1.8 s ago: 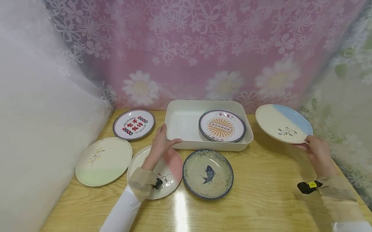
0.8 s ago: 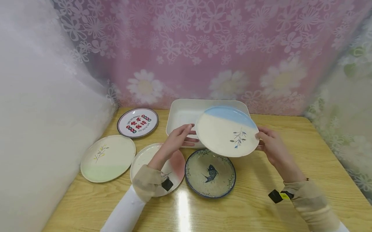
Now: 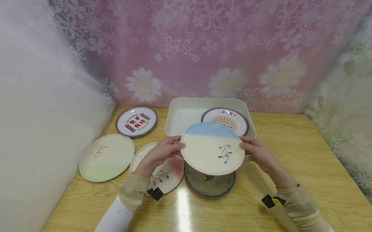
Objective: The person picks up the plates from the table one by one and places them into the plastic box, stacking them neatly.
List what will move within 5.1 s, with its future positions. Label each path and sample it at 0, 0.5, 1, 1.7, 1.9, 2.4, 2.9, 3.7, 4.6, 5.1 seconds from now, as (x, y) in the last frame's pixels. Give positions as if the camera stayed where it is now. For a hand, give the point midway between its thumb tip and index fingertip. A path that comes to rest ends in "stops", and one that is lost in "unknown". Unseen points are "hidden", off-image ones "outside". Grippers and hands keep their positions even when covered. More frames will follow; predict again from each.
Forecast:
blue and cream plate: (212, 149) (210, 149) (209, 139) (217, 117) (220, 118) (222, 122) (222, 122) (226, 121) stops
left hand: (191, 142) (188, 142) (187, 135) (200, 117) (203, 118) (207, 121) (208, 120) (207, 124) (205, 120) (191, 114)
right hand: (241, 141) (240, 140) (248, 129) (253, 130) stops

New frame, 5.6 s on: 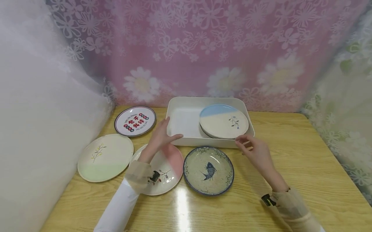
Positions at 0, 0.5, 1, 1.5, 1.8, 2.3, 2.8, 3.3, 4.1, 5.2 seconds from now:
blue-rimmed fish dish: (209, 171) (209, 171) (210, 171) (213, 170) (218, 168) (223, 151) (212, 160) (208, 164) (207, 149) (220, 117)
right hand: (239, 141) (229, 161) (230, 161) (234, 161) (240, 158) (246, 143) (234, 148) (228, 150) (237, 132) (249, 131)

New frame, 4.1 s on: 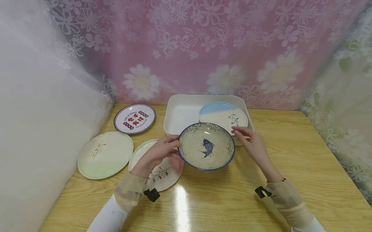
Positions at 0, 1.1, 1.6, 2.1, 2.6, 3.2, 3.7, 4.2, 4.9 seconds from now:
blue-rimmed fish dish: (206, 147) (220, 115) (221, 116) (223, 117) stops
left hand: (187, 141) (206, 114) (209, 116) (211, 116) (212, 120) (210, 115) (209, 116) (191, 110) (153, 139)
right hand: (237, 130) (249, 129) stops

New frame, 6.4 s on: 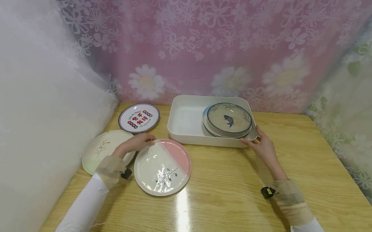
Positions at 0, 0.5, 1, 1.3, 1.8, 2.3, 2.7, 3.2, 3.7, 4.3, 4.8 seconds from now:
pink and cream plate: (163, 167) (168, 169) (182, 164) (190, 153) (196, 160) (199, 163) (202, 160) (214, 140) (228, 114) (232, 114) (231, 115)
left hand: (159, 142) (160, 146) (167, 143) (171, 138) (177, 143) (179, 144) (182, 141) (180, 132) (162, 135) (150, 140) (150, 141)
right hand: (252, 131) (252, 131) (256, 129) (249, 130) (227, 157) (230, 158) (234, 154) (245, 138) (255, 120) stops

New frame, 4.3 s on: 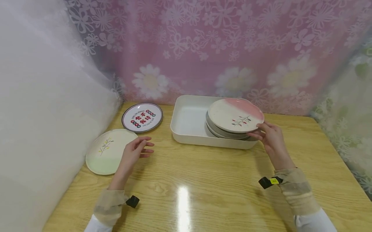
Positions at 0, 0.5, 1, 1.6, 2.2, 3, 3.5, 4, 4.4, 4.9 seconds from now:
left hand: (153, 139) (153, 140) (155, 141) (153, 141) (119, 139) (92, 162) (93, 167) unknown
right hand: (262, 121) (261, 123) (260, 125) (261, 123) (266, 127) (263, 132) stops

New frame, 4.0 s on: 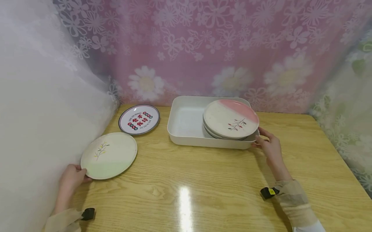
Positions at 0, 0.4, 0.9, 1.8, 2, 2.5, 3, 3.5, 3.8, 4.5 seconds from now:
green and cream plate: (109, 156) (109, 157) (108, 158) (141, 147) (157, 148) (190, 165) (194, 172) (194, 174) (194, 174) (202, 161)
right hand: (260, 131) (261, 131) (260, 131) (262, 134) (261, 138) (231, 156) (227, 168) (225, 171) (226, 170) (236, 158)

